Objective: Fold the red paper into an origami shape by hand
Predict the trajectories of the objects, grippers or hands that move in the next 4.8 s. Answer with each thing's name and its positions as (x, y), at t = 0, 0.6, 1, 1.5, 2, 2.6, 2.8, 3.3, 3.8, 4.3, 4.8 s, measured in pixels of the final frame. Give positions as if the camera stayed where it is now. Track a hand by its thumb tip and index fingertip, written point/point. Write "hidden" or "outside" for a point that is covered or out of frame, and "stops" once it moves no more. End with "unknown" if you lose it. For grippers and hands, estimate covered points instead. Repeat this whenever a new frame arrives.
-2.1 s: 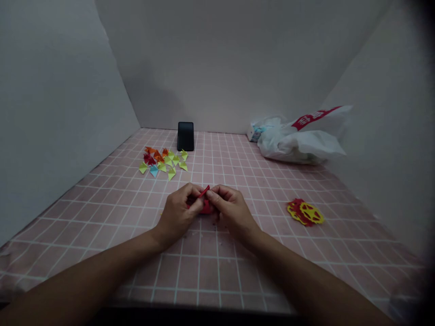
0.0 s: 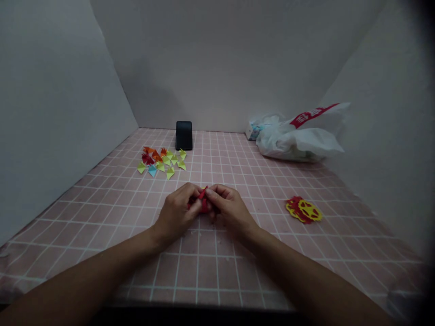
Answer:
left hand: (199, 198)/(201, 203) (199, 198)/(204, 201) (204, 194)/(204, 192) (194, 192)/(199, 184) (199, 193)/(206, 186) (196, 194)/(201, 185) (198, 196)/(205, 190) (197, 193)/(203, 189) (203, 194)/(205, 186) (206, 194)/(207, 186) (206, 190)/(207, 192)
right hand: (204, 188)/(208, 200) (205, 194)/(207, 196) (205, 198)/(206, 203) (206, 200)/(204, 203) (203, 201)/(202, 203) (202, 203)/(199, 201) (205, 204)/(203, 200) (209, 197)/(212, 203) (212, 197)/(214, 196) (205, 197)/(213, 195) (203, 193)/(209, 197)

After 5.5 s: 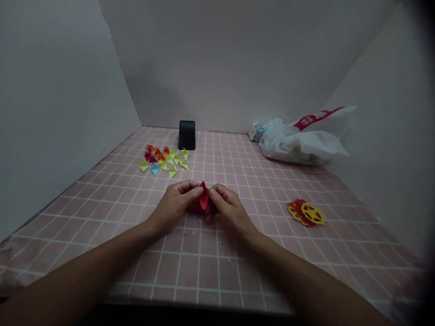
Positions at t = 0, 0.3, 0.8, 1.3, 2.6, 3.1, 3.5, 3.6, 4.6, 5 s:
red origami paper: (204, 197) (202, 199) (203, 203) (204, 204) (204, 207) (203, 203) (203, 204) (204, 204) (202, 207) (207, 197)
left hand: (206, 189)/(206, 192) (205, 191)/(207, 193) (209, 193)/(208, 197) (209, 194)/(207, 197) (210, 201)/(207, 205) (209, 195)/(204, 203) (207, 194)/(202, 201) (208, 195)/(203, 202) (207, 201)/(202, 207) (211, 200)/(208, 194)
right hand: (207, 188)/(209, 201) (205, 190)/(209, 200) (204, 193)/(210, 196) (204, 194)/(211, 197) (204, 195)/(210, 198) (205, 193)/(209, 194) (204, 195)/(209, 196) (204, 195)/(209, 197) (202, 197)/(207, 200) (210, 192)/(212, 197)

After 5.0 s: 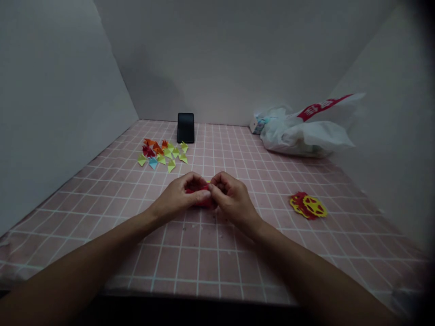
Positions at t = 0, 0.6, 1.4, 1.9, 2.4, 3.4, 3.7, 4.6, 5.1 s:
red origami paper: (207, 191) (208, 188) (207, 187) (203, 186) (203, 189) (202, 193) (201, 195) (200, 198) (200, 198)
left hand: (211, 193)/(207, 187) (203, 189)/(205, 187) (204, 184)/(199, 185) (197, 181)/(193, 176) (202, 189)/(203, 179) (205, 184)/(203, 187) (206, 184)/(203, 187) (206, 186)/(203, 192) (206, 185)/(201, 192)
right hand: (209, 186)/(212, 191) (213, 180)/(218, 185) (213, 179)/(217, 184) (206, 186)/(211, 190) (203, 190)/(203, 193) (205, 185)/(207, 191) (203, 187)/(208, 192) (203, 189)/(208, 195) (202, 188)/(206, 196)

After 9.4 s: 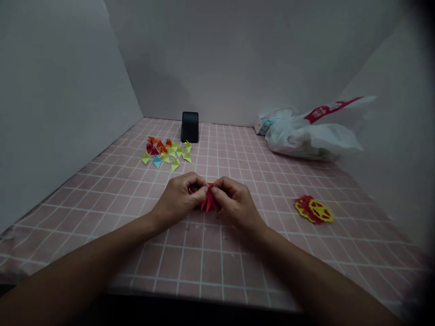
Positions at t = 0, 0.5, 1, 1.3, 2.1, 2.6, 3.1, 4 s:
left hand: (206, 188)/(207, 194) (205, 187)/(206, 193) (209, 188)/(208, 189) (208, 187)/(207, 191) (208, 186)/(207, 188) (207, 186)/(208, 189) (206, 184)/(206, 188) (207, 186)/(203, 185)

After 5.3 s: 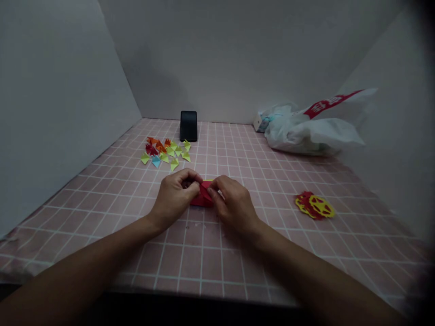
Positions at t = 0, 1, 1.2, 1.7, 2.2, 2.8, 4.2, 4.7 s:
left hand: (198, 184)/(201, 184) (205, 185)/(205, 178) (206, 186)/(205, 178) (209, 184)/(205, 186) (208, 185)/(205, 188) (210, 185)/(207, 189) stops

